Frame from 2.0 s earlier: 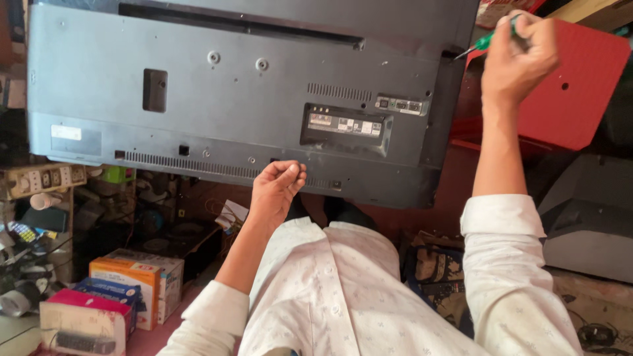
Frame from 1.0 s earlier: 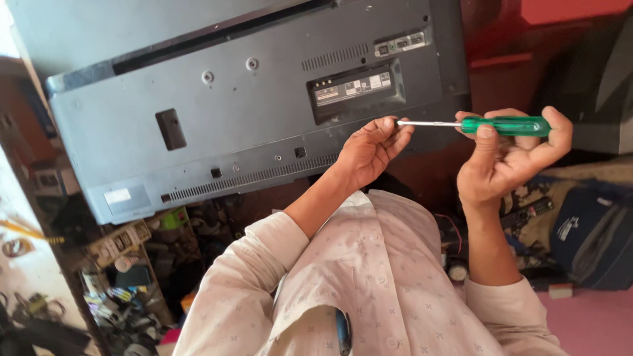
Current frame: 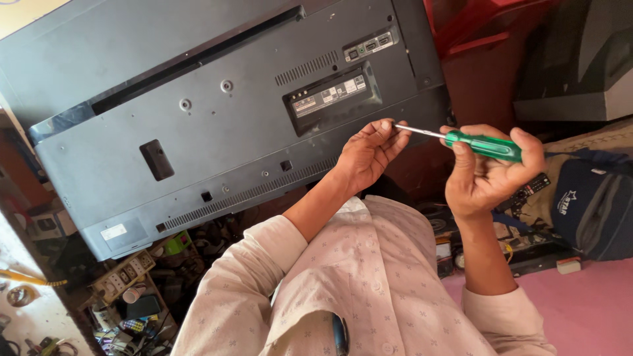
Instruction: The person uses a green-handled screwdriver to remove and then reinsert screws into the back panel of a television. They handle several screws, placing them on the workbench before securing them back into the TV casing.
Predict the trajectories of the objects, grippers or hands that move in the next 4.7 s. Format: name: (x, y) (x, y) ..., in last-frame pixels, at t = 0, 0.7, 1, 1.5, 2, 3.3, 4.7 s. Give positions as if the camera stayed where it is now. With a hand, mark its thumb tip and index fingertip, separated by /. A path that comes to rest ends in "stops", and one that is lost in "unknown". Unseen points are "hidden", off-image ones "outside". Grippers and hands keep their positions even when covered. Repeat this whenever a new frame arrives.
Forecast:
green-handled screwdriver: (465, 141) (453, 81) (451, 78) (446, 75) (445, 72) (459, 63) (472, 69)
small black screw: (393, 125) (415, 82) (413, 80) (413, 78) (416, 78) (429, 70) hidden
left hand: (385, 122)/(392, 124) (348, 135)/(352, 133) (344, 135)/(348, 134) (344, 137)/(348, 136) (342, 139)/(345, 138) (344, 138)/(347, 137) (459, 82)/(460, 67)
right hand: (459, 139)/(513, 133) (449, 80)/(475, 63) (444, 76)/(469, 58) (436, 74)/(462, 52) (454, 64)/(471, 40) (471, 47)/(493, 57) (481, 59)/(502, 68)

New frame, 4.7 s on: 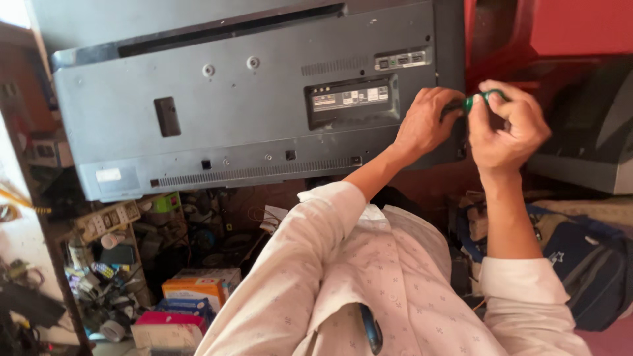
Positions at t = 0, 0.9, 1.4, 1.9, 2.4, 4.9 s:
green-handled screwdriver: (468, 103) (485, 102) (476, 96) (464, 103) (463, 103) hidden
small black screw: hidden (435, 109) (420, 100) (415, 102) (416, 100) hidden
left hand: (457, 112)/(461, 97) (327, 176)/(323, 124) (317, 177)/(312, 122) (316, 175)/(312, 122) (317, 173)/(314, 121) outside
right hand: (479, 95)/(496, 109) (494, 105)/(509, 118) (476, 90)/(495, 98) (465, 96)/(482, 106) (465, 92)/(481, 111) (22, 179)/(14, 165)

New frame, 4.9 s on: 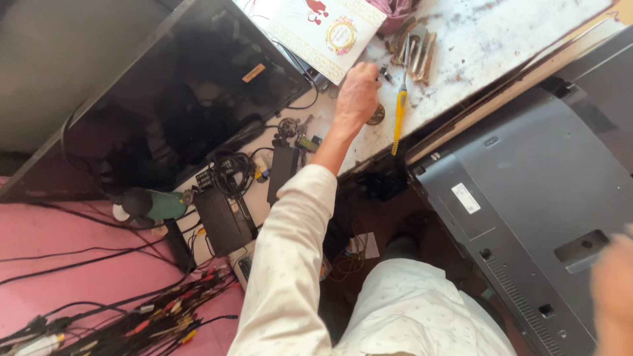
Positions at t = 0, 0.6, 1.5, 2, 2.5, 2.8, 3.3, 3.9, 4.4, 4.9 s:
silver mounting bolt: hidden hidden (613, 288) (605, 295) (618, 344) outside outside outside outside hidden
left hand: (376, 82)/(374, 79) (326, 152)/(329, 148) (485, 276)/(486, 273) (522, 293)/(522, 290) (570, 274)/(571, 270) (577, 258)/(578, 253) (593, 282)/(597, 278) (591, 355)/(611, 355) outside outside
right hand: (570, 222)/(589, 212) (372, 72)/(370, 65) (611, 298)/(615, 288) (595, 290)/(601, 281) (627, 338)/(628, 330) outside outside outside outside outside

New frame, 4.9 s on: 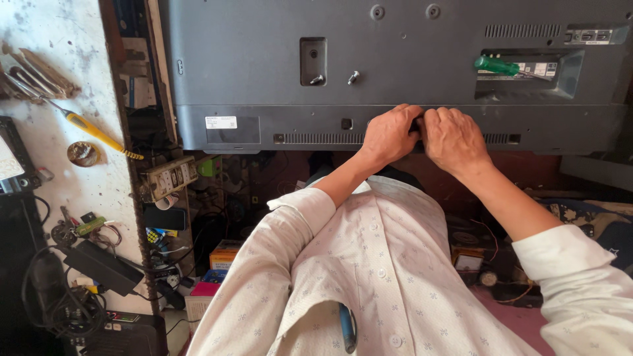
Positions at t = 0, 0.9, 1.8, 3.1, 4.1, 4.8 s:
silver mounting bolt: (353, 77) (353, 77) (381, 125) (372, 113) (356, 150) (356, 150)
silver mounting bolt: (316, 80) (336, 89) (324, 104) (339, 109) (350, 80) (340, 81)
left hand: (415, 130)/(419, 113) (335, 86)/(330, 84) (326, 97)/(326, 100) (344, 109)/(350, 102) (362, 80)/(364, 79) (355, 78)/(349, 76)
right hand: (422, 122)/(433, 127) (417, 119)/(433, 123) (383, 122)/(384, 116) (360, 115)/(388, 123) (404, 53)/(411, 55) (429, 54)/(431, 55)

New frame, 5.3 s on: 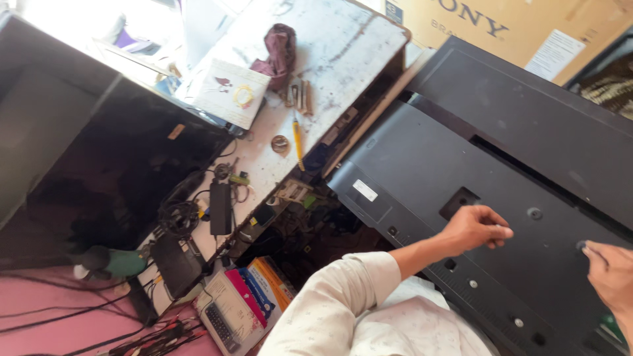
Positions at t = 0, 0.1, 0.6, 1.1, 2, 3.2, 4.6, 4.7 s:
silver mounting bolt: (502, 230) (498, 222) (508, 212) (537, 204) (535, 210) (551, 210) (560, 206) (561, 205)
silver mounting bolt: (585, 246) (584, 240) hidden hidden outside stops
left hand: (509, 231)/(504, 227) (509, 226)/(504, 223) (517, 217)/(518, 212) (539, 205)/(544, 199) (548, 217)/(550, 207) (553, 216)/(558, 205) (571, 219)/(574, 207) (574, 214)/(575, 207)
right hand: (589, 240)/(589, 238) (588, 245)/(585, 243) (580, 228)/(606, 251) (578, 235)/(606, 263) outside (605, 218)/(619, 208) (580, 205)/outside (588, 207)/outside

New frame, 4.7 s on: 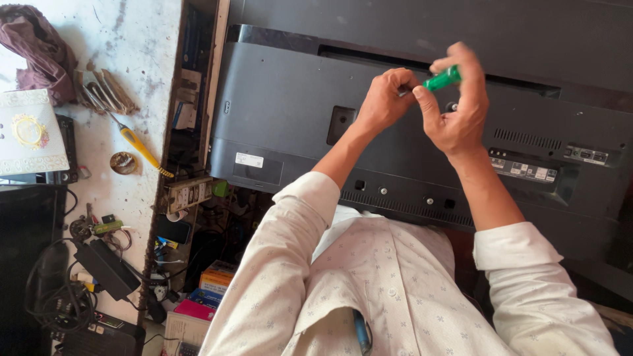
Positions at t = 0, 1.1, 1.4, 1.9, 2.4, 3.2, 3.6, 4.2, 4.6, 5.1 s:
green-handled screwdriver: (437, 81) (437, 76) (423, 75) (426, 77) (425, 79) (487, 78) (478, 78) (480, 83) (467, 83) (467, 82)
silver mounting bolt: (454, 108) (454, 108) (454, 108) (454, 108) (454, 108) (454, 108) (454, 108) (454, 96) (447, 92) hidden
left hand: (419, 93)/(418, 86) (412, 88)/(414, 85) (403, 89)/(413, 91) (399, 106)/(403, 88) (397, 102)/(401, 90) (414, 107)/(447, 85) (421, 107)/(445, 84) (448, 92)/(458, 86) (445, 93)/(447, 85) (441, 93)/(452, 84)
right hand: (417, 86)/(454, 48) (409, 79)/(431, 67) (422, 72)/(434, 49) (423, 67)/(441, 70) (420, 70)/(445, 72) (483, 77)/(513, 63) (474, 82)/(498, 79) (451, 87)/(465, 65) (440, 84)/(468, 76) (464, 75)/(482, 58)

